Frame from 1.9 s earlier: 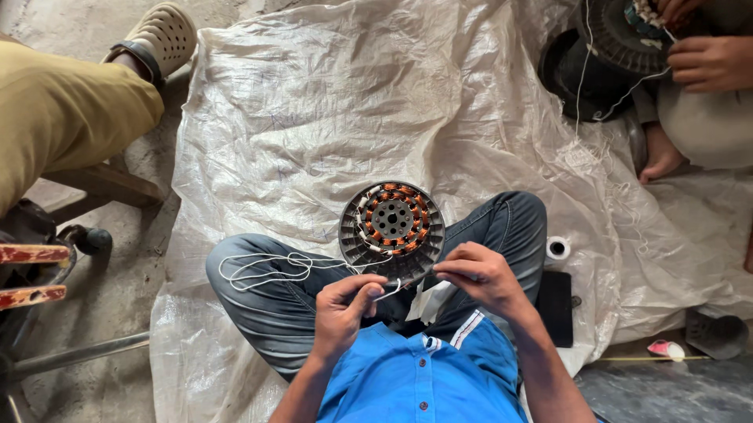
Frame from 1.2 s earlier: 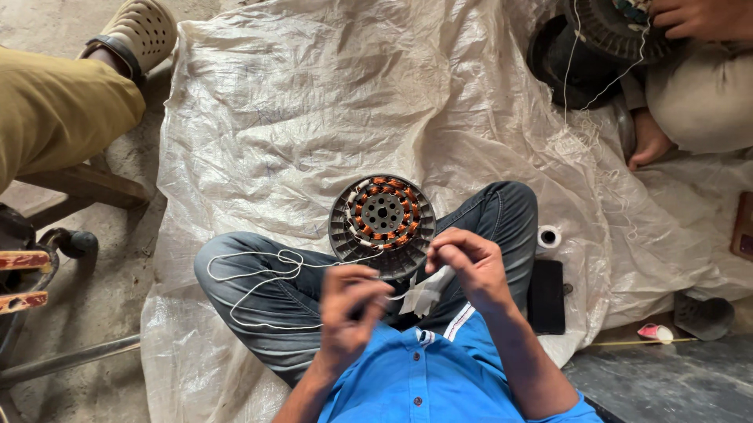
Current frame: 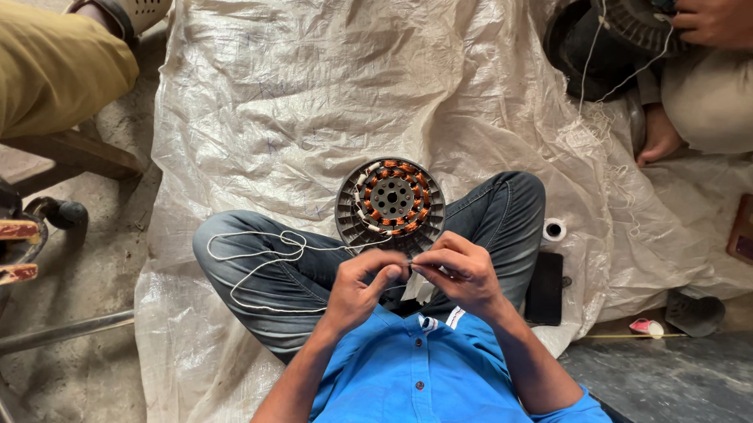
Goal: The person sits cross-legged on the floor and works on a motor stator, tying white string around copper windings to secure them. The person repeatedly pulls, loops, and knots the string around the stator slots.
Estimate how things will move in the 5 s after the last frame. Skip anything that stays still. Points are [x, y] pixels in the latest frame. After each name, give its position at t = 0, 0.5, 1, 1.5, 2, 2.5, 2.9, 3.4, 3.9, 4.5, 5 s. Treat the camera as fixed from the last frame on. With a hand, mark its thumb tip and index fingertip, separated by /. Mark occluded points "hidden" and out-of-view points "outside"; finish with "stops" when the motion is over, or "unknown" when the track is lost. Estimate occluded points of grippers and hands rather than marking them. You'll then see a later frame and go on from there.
white string: [282, 256] [283, 255] [282, 255] [282, 255] [283, 255] [284, 257] [294, 252] [300, 251] [375, 246] [352, 251] [354, 251]
left hand: [396, 269]/[400, 258] [380, 260]/[389, 267] [378, 253]/[378, 252] [389, 258]/[384, 254] [386, 250]/[381, 238] [393, 251]/[392, 242] [404, 280]/[403, 265] [400, 310]/[402, 300] [365, 252]/[382, 258] [391, 264]/[402, 265] [387, 261]/[398, 262]
right hand: [418, 269]/[418, 258] [420, 263]/[422, 256] [416, 230]/[420, 227] [410, 216]/[411, 212] [402, 200]/[405, 198] [397, 218]/[398, 204] [371, 340]/[357, 321] [412, 283]/[400, 273] [597, 254]/[576, 250] [413, 248]/[419, 241] [397, 248]/[404, 244]

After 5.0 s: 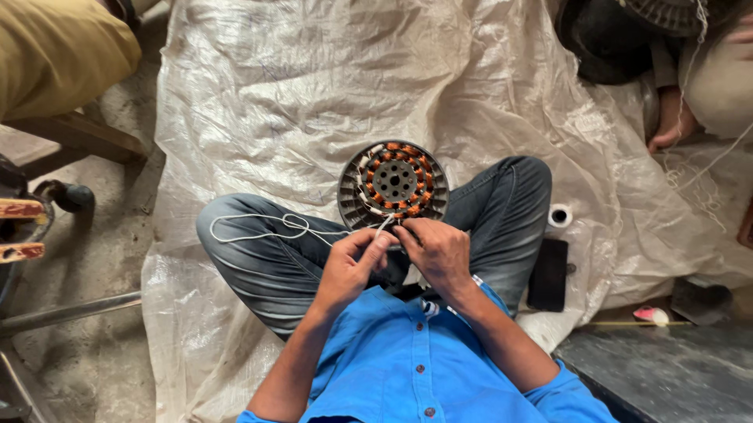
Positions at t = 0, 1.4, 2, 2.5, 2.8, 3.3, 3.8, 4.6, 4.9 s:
white string: [353, 233] [405, 234] [452, 282] [428, 300] [429, 293] [422, 282] [425, 284] [426, 288] [457, 291]
left hand: [385, 243]/[396, 244] [383, 239]/[393, 241] [379, 236]/[391, 242] [369, 219]/[388, 229] [364, 155]/[362, 142] [383, 224]/[382, 212] stops
right hand: [396, 230]/[403, 226] [420, 244]/[428, 237] [446, 269]/[447, 269] [390, 233]/[389, 226] [392, 235]/[393, 229] [393, 236]/[395, 228] [387, 206]/[387, 199] [401, 253]/[401, 244] [457, 237]/[462, 226]

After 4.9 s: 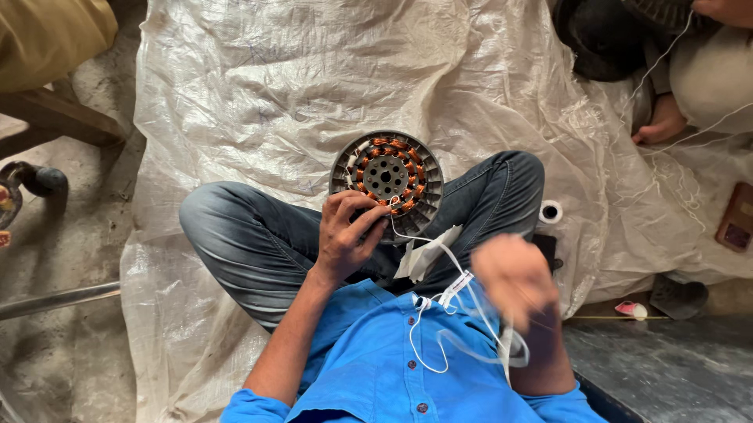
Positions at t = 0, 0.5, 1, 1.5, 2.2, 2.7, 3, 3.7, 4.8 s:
white string: [459, 288] [435, 289] [432, 286] [421, 300] [428, 302] [451, 270] [453, 261] [438, 262] [443, 237]
left hand: [385, 223]/[388, 209] [385, 224]/[388, 210] [386, 220]/[389, 207] [387, 225]/[389, 213] [384, 223]/[389, 210] [390, 222]/[393, 210] [386, 220]/[391, 208] [425, 248]/[414, 239] [403, 231]/[409, 214]
right hand: [461, 234]/[465, 222] [402, 241]/[405, 236] [421, 257]/[418, 255] [408, 266]/[405, 276] [414, 262]/[412, 270] [499, 213]/[508, 206] [500, 215]/[503, 213] [413, 209]/[418, 197] [459, 216]/[465, 212]

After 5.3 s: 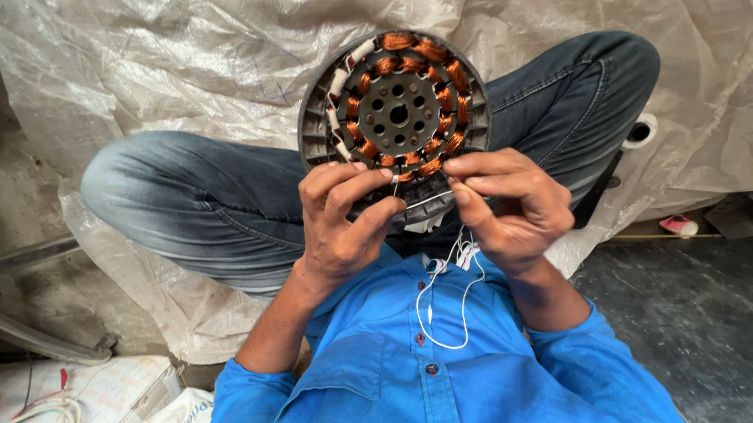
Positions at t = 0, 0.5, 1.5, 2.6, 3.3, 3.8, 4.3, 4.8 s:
white string: [459, 241] [447, 246] [458, 253] [455, 260] [458, 260] [436, 253] [430, 266] [431, 234]
left hand: [400, 208]/[399, 203] [388, 214]/[386, 209] [393, 178]/[380, 171] [383, 181]/[381, 176] [395, 172]/[392, 166] [414, 232]/[408, 221] [415, 258]/[416, 245] [445, 280]/[449, 272]
right hand: [458, 184]/[478, 179] [432, 163]/[450, 162] [408, 127]/[416, 123] [409, 136]/[413, 121] [408, 132]/[415, 116] [405, 245]/[405, 234] [454, 299]/[455, 260] [428, 193]/[424, 179]

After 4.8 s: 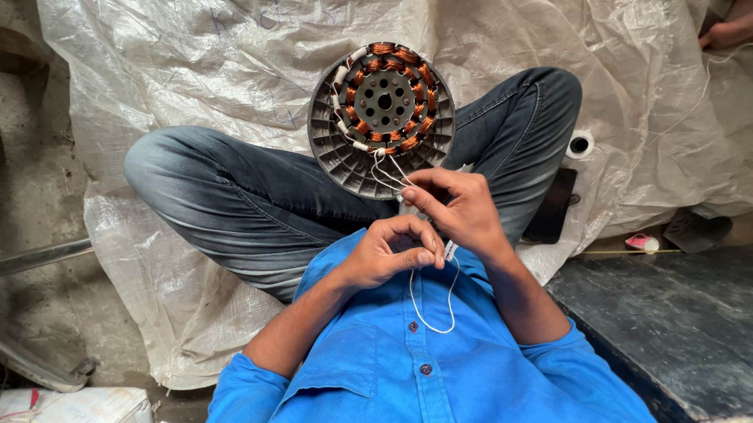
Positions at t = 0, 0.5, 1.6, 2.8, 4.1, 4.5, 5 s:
white string: [418, 223] [420, 222] [417, 225] [407, 200] [391, 205] [450, 189] [406, 165]
left hand: [431, 258]/[434, 253] [415, 196]/[421, 187] [411, 193]/[421, 199] [378, 223]/[398, 209] [368, 220]/[387, 217] [368, 215]/[386, 211] [377, 233]/[392, 223]
right hand: [414, 190]/[409, 181] [438, 203]/[431, 195] [436, 206]/[431, 206] [588, 200]/[595, 204] [393, 206]/[398, 197] [654, 252]/[646, 235] [400, 179]/[417, 144]

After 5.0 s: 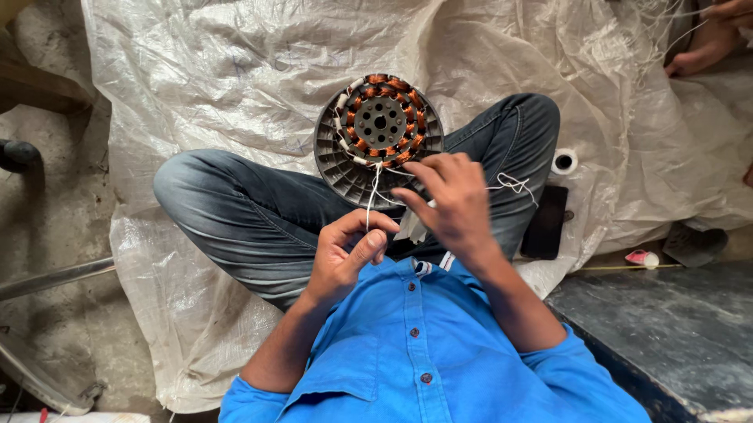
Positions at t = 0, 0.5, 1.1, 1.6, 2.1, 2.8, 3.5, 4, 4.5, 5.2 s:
white string: [406, 182] [404, 179] [420, 228] [380, 188] [404, 163] [398, 174] [407, 160] [420, 200] [426, 220] [395, 236]
left hand: [381, 239]/[395, 233] [380, 239]/[393, 231] [376, 230]/[396, 226] [368, 204]/[397, 206] [364, 108]/[357, 90] [383, 174]/[380, 163] [384, 175]/[383, 157] stops
right hand: [402, 195]/[415, 165] [399, 186]/[410, 175] [521, 326]/[514, 304] [390, 203]/[383, 186] [395, 194]/[400, 188] [383, 142]/[392, 136] [400, 176]/[418, 171] [452, 285]/[454, 282] [418, 201]/[436, 185] [413, 274]/[409, 263]

